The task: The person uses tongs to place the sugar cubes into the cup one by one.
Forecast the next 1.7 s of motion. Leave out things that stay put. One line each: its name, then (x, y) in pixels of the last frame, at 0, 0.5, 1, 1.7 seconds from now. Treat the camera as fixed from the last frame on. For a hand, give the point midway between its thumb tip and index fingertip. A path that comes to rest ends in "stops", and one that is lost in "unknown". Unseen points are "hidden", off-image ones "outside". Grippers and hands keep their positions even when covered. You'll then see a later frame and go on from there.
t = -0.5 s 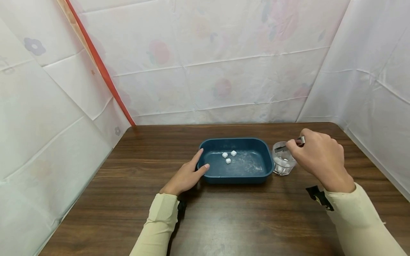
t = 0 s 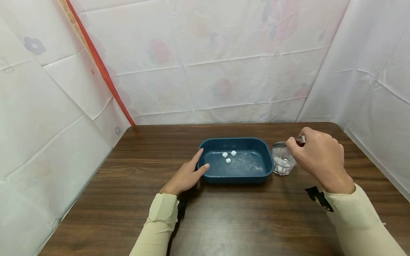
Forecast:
metal tongs: (286, 144) (279, 144) (269, 149) hidden
right hand: (295, 145) (284, 147) (272, 151) unknown

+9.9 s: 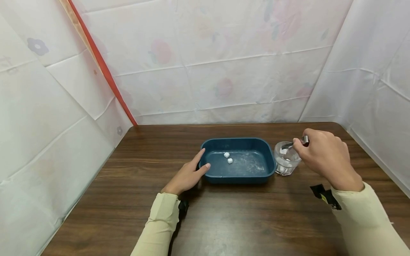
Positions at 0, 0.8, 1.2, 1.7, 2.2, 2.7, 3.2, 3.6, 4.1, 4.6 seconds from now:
metal tongs: (293, 144) (292, 150) (292, 150) (291, 149) (291, 145) (292, 142) (289, 142) (284, 142) (277, 145) hidden
right hand: (296, 144) (297, 150) (298, 151) (296, 150) (300, 146) (300, 145) (297, 144) (289, 145) (281, 147) unknown

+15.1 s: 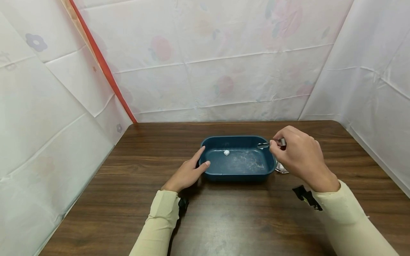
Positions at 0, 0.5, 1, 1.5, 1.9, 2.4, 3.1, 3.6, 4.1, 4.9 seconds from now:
metal tongs: (270, 144) (274, 142) (282, 139) (286, 139) (289, 139) (290, 141) (289, 143) (289, 146) (289, 146) (289, 143)
white sugar cube: (260, 146) (264, 145) (272, 143) (277, 142) (280, 144) (282, 146) (283, 150) (284, 154) (284, 156) hidden
right hand: (269, 143) (273, 141) (282, 137) (287, 136) (290, 137) (291, 139) (293, 143) (292, 144) (292, 144) (297, 142)

